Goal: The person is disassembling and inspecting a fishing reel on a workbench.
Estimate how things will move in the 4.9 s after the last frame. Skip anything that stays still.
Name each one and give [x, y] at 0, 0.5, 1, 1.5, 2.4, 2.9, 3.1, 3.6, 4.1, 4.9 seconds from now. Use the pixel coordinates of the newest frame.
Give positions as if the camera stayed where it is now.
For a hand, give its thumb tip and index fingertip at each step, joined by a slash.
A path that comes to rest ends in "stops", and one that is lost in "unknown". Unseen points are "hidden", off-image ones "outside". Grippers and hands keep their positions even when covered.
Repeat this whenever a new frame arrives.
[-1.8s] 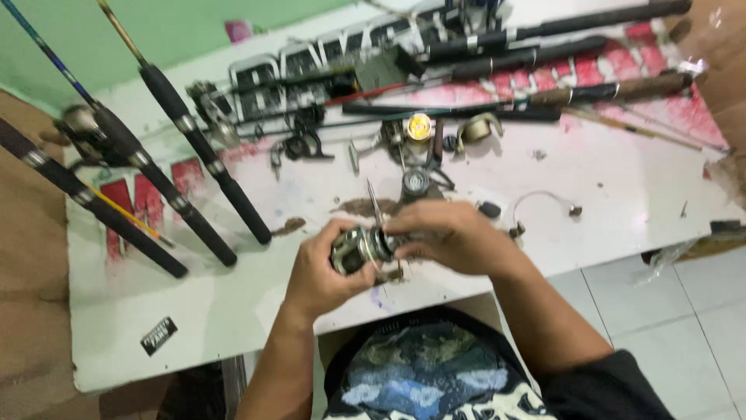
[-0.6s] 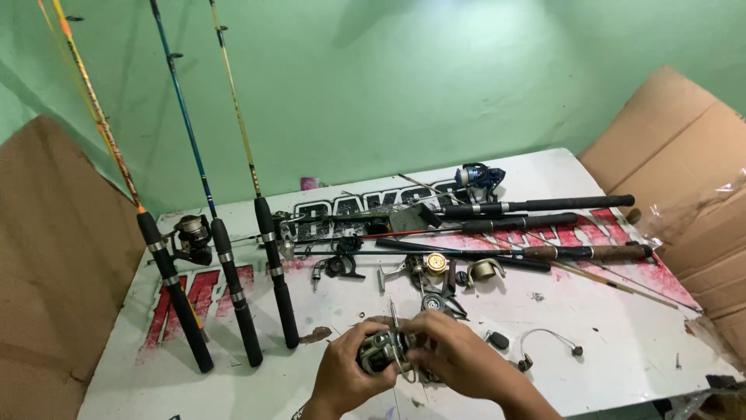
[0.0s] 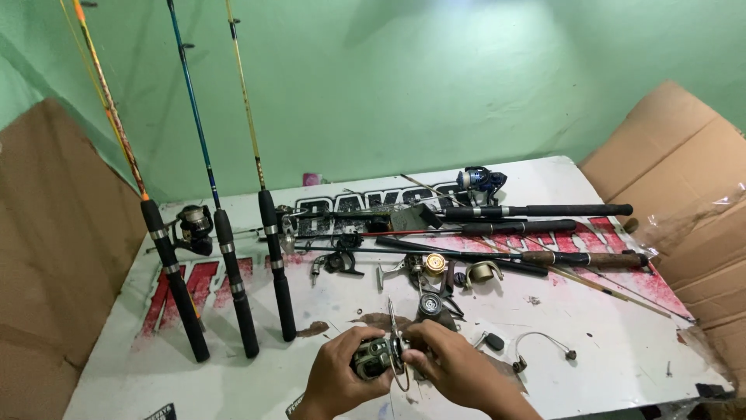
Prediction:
silver spinning fishing reel: [380, 357] [385, 362] [385, 356] [391, 355] [398, 354] [389, 349] stops
left hand: [388, 373]/[382, 336] [392, 376]/[387, 341] [392, 371]/[386, 336] [400, 369]/[393, 332] [407, 367]/[400, 328] [403, 358]/[387, 326] [404, 357]/[391, 329] [409, 360]/[396, 328] stops
right hand: [405, 356]/[405, 344] [412, 373]/[413, 355] [406, 359]/[404, 338] [418, 348]/[422, 349] [422, 339]/[429, 350] [408, 355]/[403, 315] [410, 342]/[408, 334] [414, 353]/[410, 324] [410, 354]/[403, 324] [411, 346]/[411, 330]

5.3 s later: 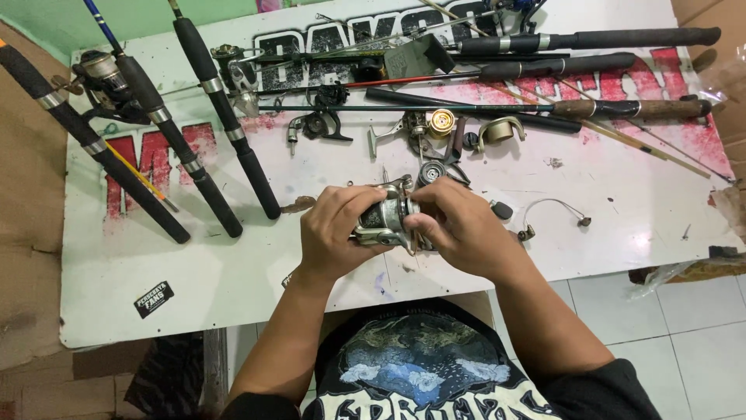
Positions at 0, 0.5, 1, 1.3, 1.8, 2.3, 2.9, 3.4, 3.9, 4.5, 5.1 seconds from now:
right hand: [408, 218]/[410, 196] [409, 219]/[412, 204] [409, 219]/[404, 187] [410, 219]/[414, 204] [410, 223]/[409, 195] [411, 223]/[412, 201] [414, 213]/[420, 212] [416, 228]/[423, 212] [414, 212]/[424, 219] [417, 204]/[427, 221] [412, 206]/[422, 222]

